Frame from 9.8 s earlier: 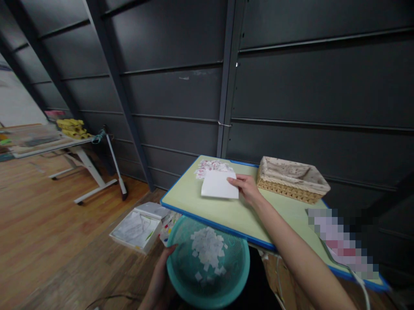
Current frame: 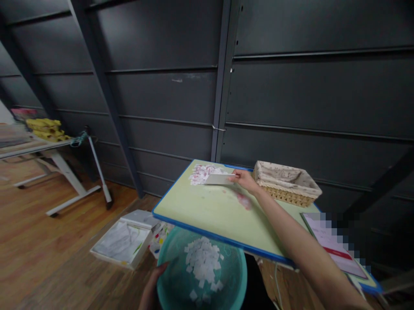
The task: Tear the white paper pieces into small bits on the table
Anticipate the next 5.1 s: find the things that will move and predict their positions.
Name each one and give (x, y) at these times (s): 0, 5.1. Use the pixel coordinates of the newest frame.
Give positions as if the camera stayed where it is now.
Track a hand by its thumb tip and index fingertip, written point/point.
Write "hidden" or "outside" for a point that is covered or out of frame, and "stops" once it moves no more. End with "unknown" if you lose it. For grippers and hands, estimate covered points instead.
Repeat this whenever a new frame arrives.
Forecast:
white paper card: (220, 180) (233, 187)
right hand: (228, 179)/(235, 180) (241, 184)/(238, 182)

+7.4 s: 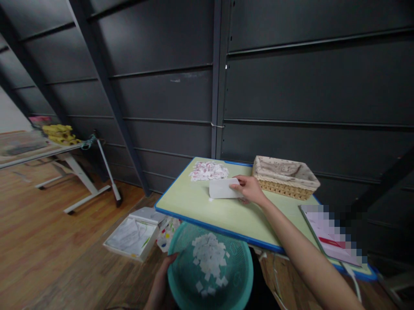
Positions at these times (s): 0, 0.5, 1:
white paper card: (224, 189) (221, 197) (229, 190)

